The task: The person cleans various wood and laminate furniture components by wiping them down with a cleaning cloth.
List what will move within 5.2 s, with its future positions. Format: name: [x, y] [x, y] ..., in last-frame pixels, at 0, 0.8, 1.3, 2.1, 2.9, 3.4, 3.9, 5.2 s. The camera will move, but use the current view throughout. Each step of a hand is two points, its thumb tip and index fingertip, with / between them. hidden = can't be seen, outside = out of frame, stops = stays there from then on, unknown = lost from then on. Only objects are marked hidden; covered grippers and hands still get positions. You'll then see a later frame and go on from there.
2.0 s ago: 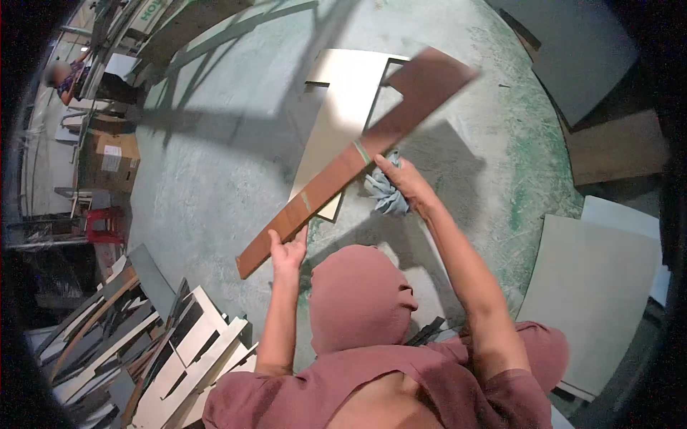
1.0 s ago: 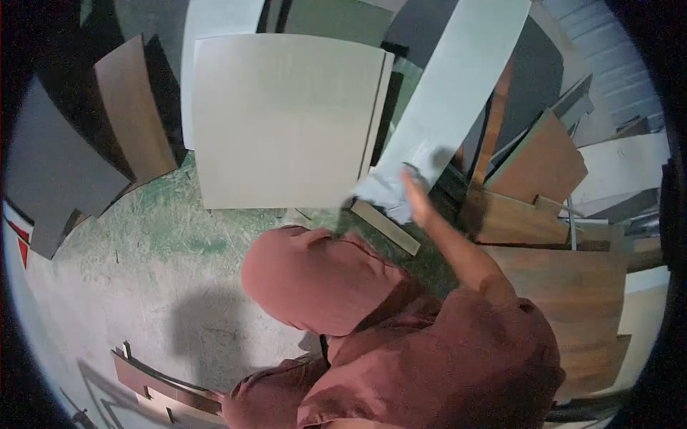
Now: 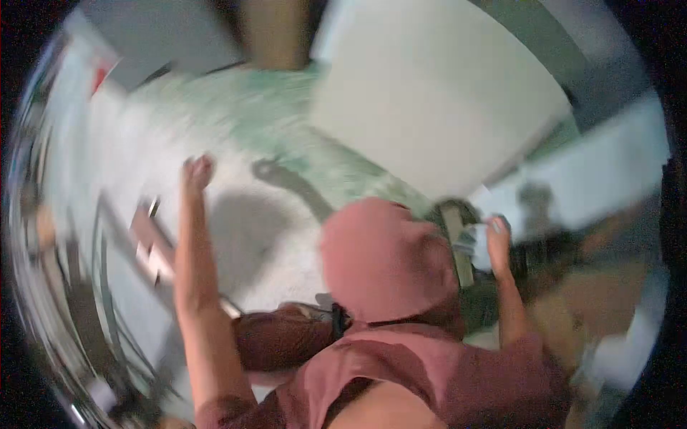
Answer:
light blue cleaning cloth: [476, 245] [202, 162] [193, 236] [179, 321] [294, 406] [283, 402] [269, 383] [260, 391]
left hand: [186, 153]/[194, 152] [132, 203]/[136, 198] [154, 298]/[154, 307] [334, 363]/[332, 347] [355, 384]/[359, 374] [349, 410]/[347, 398] [334, 421]/[329, 409] outside
right hand: [487, 224]/[488, 223] [154, 205]/[145, 216] [168, 242]/[165, 248] [187, 320]/[174, 322] [280, 411]/[286, 409] [267, 409]/[275, 409] [243, 386]/[252, 391] [241, 389]/[250, 385]

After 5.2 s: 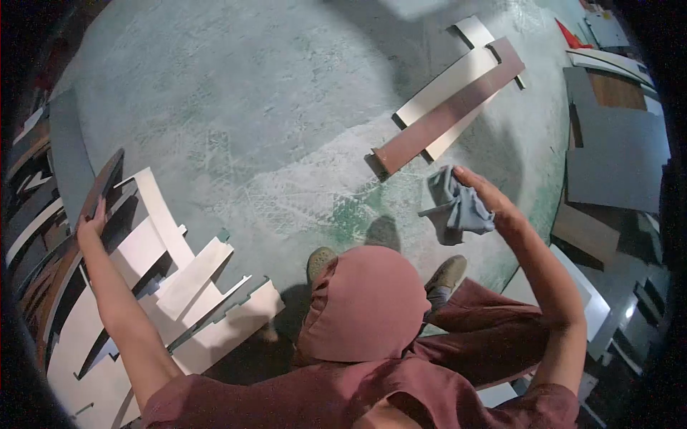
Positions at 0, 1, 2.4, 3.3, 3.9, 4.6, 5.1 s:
light blue cleaning cloth: [456, 206] [256, 191] [286, 150] [293, 262] [289, 213] [341, 197] [419, 119]
brown panel with white label: [102, 188] [243, 184] [270, 212] [244, 188] [248, 234] [300, 135] [444, 88]
left hand: [83, 210]/[93, 203] [208, 231]/[218, 219] [270, 222]/[260, 213] [228, 256]/[222, 231] [230, 265]/[225, 250] [274, 204]/[264, 181] [150, 220]/[175, 212]
right hand: [460, 168]/[445, 176] [259, 207]/[251, 167] [291, 156]/[287, 142] [287, 197]/[264, 198] [299, 246]/[276, 238] [363, 153]/[328, 153] [448, 113]/[447, 96]

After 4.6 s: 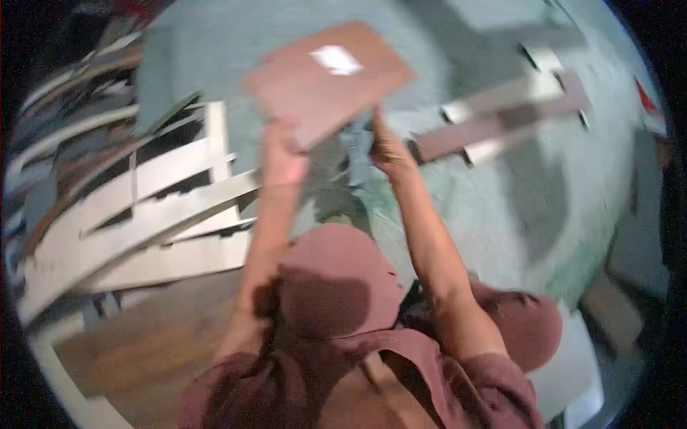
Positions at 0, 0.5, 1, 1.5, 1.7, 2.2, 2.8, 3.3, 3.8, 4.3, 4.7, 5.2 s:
light blue cleaning cloth: [356, 148] [459, 113] [460, 132] [398, 113] [307, 103] [363, 90] [332, 93] [300, 121] [372, 80] [351, 106] [349, 135] [306, 157]
brown panel with white label: [327, 82] [490, 88] [511, 91] stops
golden wood-grain panel: [172, 114] [172, 114] [173, 111] [162, 91] [244, 87] [288, 122] [288, 105] [280, 127] [352, 172] [412, 113] [502, 94] [509, 101]
left hand: [287, 118]/[289, 106] [203, 127]/[226, 132] [170, 123]/[151, 124] [141, 109]/[146, 105] [179, 100]/[182, 93] [215, 126]/[226, 116] [228, 107]/[265, 107] [261, 134]/[274, 124] [320, 175]/[334, 167] [393, 98]/[417, 106] [502, 82]/[506, 87] [523, 114]/[517, 119]
right hand: [379, 109]/[358, 112] [485, 109]/[491, 97] [475, 109]/[472, 114] [413, 92]/[408, 98] [305, 89]/[313, 83] [361, 100]/[365, 102] [325, 141]/[325, 128] [322, 153]/[303, 124] [386, 89]/[366, 93] [354, 137]/[341, 138] [350, 154]/[338, 153] [303, 152]/[291, 157]

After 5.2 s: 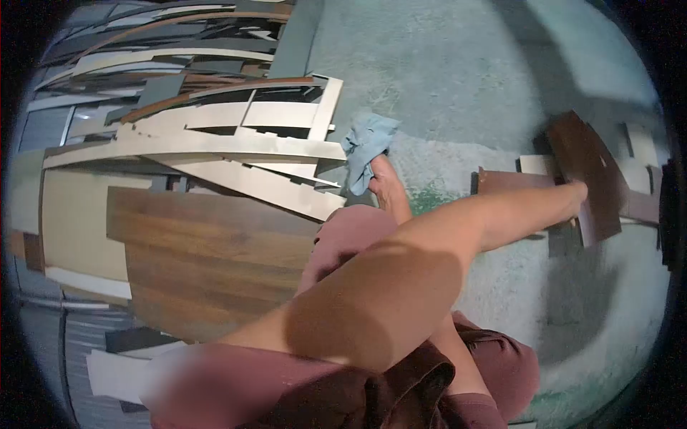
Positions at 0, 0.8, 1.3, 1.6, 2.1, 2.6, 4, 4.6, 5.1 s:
light blue cleaning cloth: [367, 145] [433, 122] [425, 118] [411, 118] [404, 101] [387, 41] [366, 55] [402, 74] [287, 3]
dark grey board: [258, 87] [258, 87] [258, 87] [248, 89] [218, 53] [303, 33] [332, 9] [308, 44] [367, 34]
left hand: [593, 194]/[588, 200] [245, 112]/[260, 124] [197, 88]/[205, 100] [213, 86]/[216, 93] [185, 55]/[187, 56] [272, 24]/[277, 20] [228, 19]/outside [262, 11]/outside [239, 19]/[237, 19]
right hand: [365, 139]/[356, 140] [430, 113]/[424, 107] [417, 127]/[418, 129] [400, 131]/[402, 135] [401, 101]/[403, 102] [365, 53]/[371, 58] [350, 75]/[367, 52] [400, 96]/[408, 90] [296, 30]/outside

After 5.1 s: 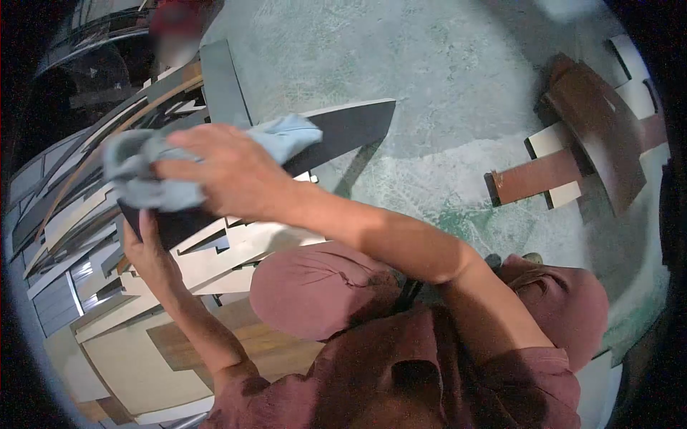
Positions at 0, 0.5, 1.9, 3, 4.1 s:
light blue cleaning cloth: [172, 166] [381, 107] [370, 67] [366, 127] [337, 146]
dark grey board: [306, 139] [252, 171] [247, 178] [622, 123] [601, 66]
left hand: [143, 209]/[142, 197] [154, 233]/[161, 223] [115, 279]/[120, 264] [574, 69]/[556, 59] [191, 191]/[202, 190]
right hand: [212, 185]/[173, 162] [364, 126]/[369, 130] [401, 68]/[386, 76] [387, 157]/[379, 123] [344, 137]/[333, 145]

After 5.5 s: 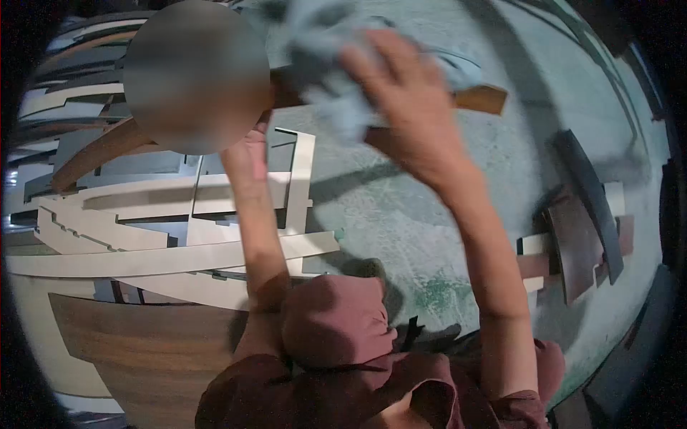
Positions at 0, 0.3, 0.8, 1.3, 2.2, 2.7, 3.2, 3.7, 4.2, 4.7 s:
light blue cleaning cloth: [338, 64] [377, 143] [298, 220] [492, 189] [467, 199] [430, 192] [415, 189] [440, 200] [441, 173] [419, 205]
long narrow wood-grain strip: [281, 88] [312, 129] [329, 194] [196, 164] [223, 141] [253, 152] [275, 56] [556, 229] [474, 191] [434, 201]
left hand: [222, 108]/[229, 94] [223, 144]/[251, 111] [85, 227]/[119, 167] [43, 219]/[63, 183] unknown
right hand: [372, 117]/[358, 54] [407, 150]/[392, 122] [333, 242]/[300, 235] [485, 187]/[496, 168] [470, 189]/[471, 179] [446, 179]/[434, 181] [422, 188]/[418, 176] [490, 213]/[463, 173] [484, 177]/[458, 161] [464, 178]/[441, 177]

